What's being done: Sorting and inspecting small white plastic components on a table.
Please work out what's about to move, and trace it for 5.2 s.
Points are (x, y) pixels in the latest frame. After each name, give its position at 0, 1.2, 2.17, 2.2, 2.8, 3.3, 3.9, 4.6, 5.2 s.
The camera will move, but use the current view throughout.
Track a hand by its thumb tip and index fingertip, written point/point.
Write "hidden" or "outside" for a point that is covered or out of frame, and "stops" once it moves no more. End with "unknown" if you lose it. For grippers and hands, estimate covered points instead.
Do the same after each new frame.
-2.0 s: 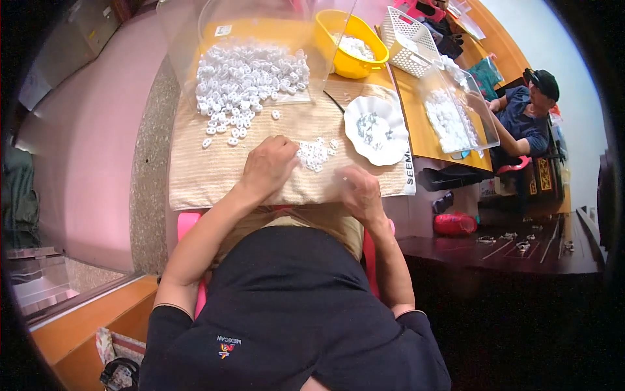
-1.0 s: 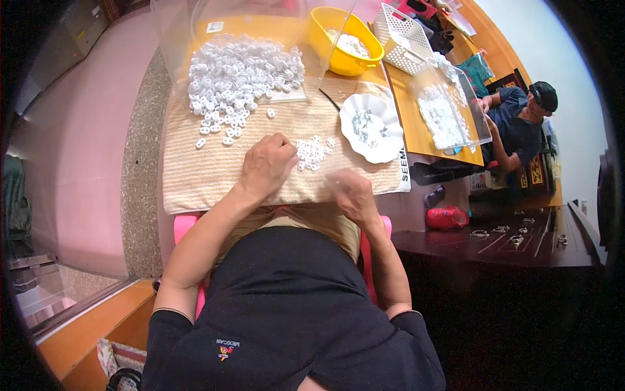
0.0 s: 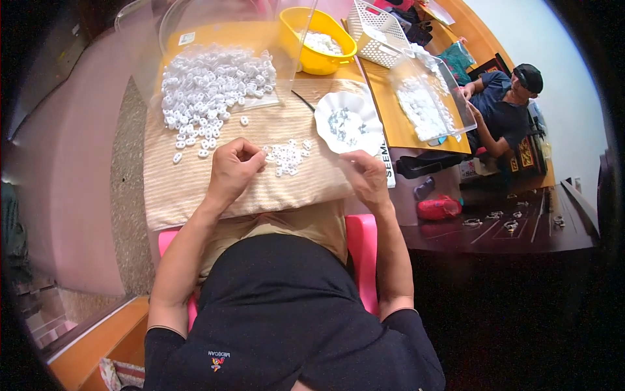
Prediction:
right hand: (343, 164)/(343, 157) (351, 126)/(349, 121) (304, 146)/(303, 141) (301, 147)/(300, 143) (281, 153)/(279, 148) (282, 152)/(280, 151) (281, 155)/(280, 154) stops

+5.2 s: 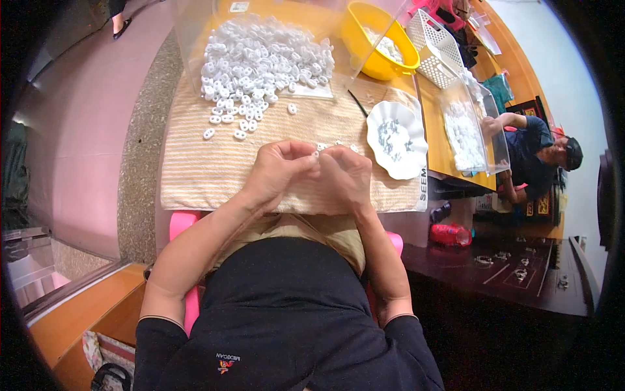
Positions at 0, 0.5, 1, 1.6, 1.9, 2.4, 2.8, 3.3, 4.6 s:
white oval two-hole plastic shell: (292, 109) (292, 109) (292, 109) (292, 109) (292, 109) (304, 112) (306, 115) hidden hidden
small white plastic insert: (316, 154) (318, 151) (320, 153) (311, 142) (302, 134) (301, 133) stops
left hand: (313, 157)/(314, 151) (313, 156)/(315, 150) (315, 157)/(317, 152) (306, 145)/(307, 139) (297, 138)/(297, 130) stops
right hand: (324, 157)/(320, 158) (327, 155)/(321, 156) (327, 155)/(321, 156) (332, 132)/(327, 131) (300, 113)/(303, 108) (295, 115)/(297, 108) (298, 118)/(299, 116) (313, 123)/(312, 116) (318, 129)/(316, 117)

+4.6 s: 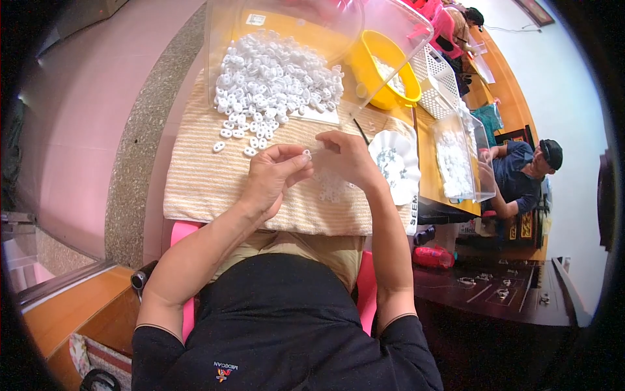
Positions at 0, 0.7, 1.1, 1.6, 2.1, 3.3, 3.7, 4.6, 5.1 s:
white oval two-hole plastic shell: hidden (324, 160) (325, 162) (325, 163) (322, 166) (326, 170) (327, 172) stops
small white plastic insert: (307, 153) (312, 160) (312, 162) (312, 162) (313, 164) (320, 171) (320, 175) (322, 181) (319, 185)
left hand: (303, 157)/(304, 152) (307, 162)/(309, 157) (308, 165)/(309, 160) (309, 166)/(309, 161) (310, 168)/(310, 163) (313, 171)/(315, 170) (314, 174)/(316, 173) (319, 178)/(315, 179) (319, 186)/(314, 185)
right hand: (324, 153)/(322, 140) (323, 167)/(322, 152) (322, 168)/(320, 154) (323, 169)/(322, 154) (319, 173)/(318, 157) (321, 180)/(319, 166) (323, 186)/(321, 169) (323, 189)/(321, 175) (318, 198)/(317, 181)

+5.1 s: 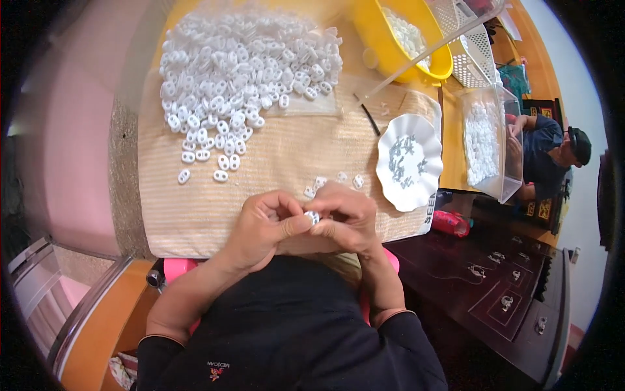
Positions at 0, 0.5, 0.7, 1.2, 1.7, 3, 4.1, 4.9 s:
white oval two-hole plastic shell: (312, 217) (313, 221) (322, 211) (478, 134) hidden hidden hidden hidden
small white plastic insert: hidden hidden hidden hidden hidden hidden (310, 190) (314, 203)
left hand: (308, 221)/(303, 218) (307, 226)/(300, 220) (305, 220)/(301, 216) (296, 197)/(296, 198) (296, 196)/(297, 193) (303, 192)/(302, 187) (300, 196)/(308, 187) (307, 203)/(305, 196)
right hand: (308, 231)/(308, 207) (311, 236)/(312, 218) (320, 218)/(323, 206) (471, 135)/(478, 125) (442, 88)/(447, 79) (411, 207)/(416, 197) (414, 171)/(411, 165) (337, 201)/(341, 193)

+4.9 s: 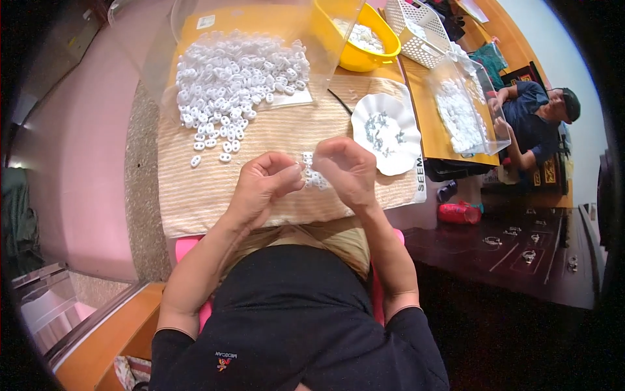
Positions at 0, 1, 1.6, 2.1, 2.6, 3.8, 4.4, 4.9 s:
right hand: (319, 161)/(321, 153) (309, 173)/(309, 161) (309, 174)/(304, 172) (307, 173)/(303, 171) (307, 165)/(305, 163) stops

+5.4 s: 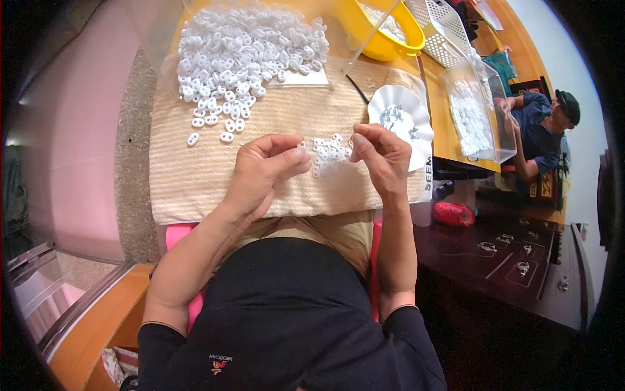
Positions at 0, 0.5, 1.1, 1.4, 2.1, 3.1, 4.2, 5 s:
small white plastic insert: (303, 146) (300, 143) (297, 143) (292, 137) stops
white oval two-hole plastic shell: hidden hidden hidden (299, 80) (293, 105) (302, 111) (315, 109) (324, 117)
left hand: (298, 151)/(300, 142) (296, 148)/(298, 139) (292, 146)/(294, 139) (289, 141)/(291, 133) stops
right hand: (354, 138)/(352, 131) (360, 150)/(355, 141) (324, 112)/(325, 103) (288, 81)/(292, 72) (306, 100)/(305, 95) (317, 118)/(312, 109) (328, 116)/(320, 111) (327, 128)/(323, 111)

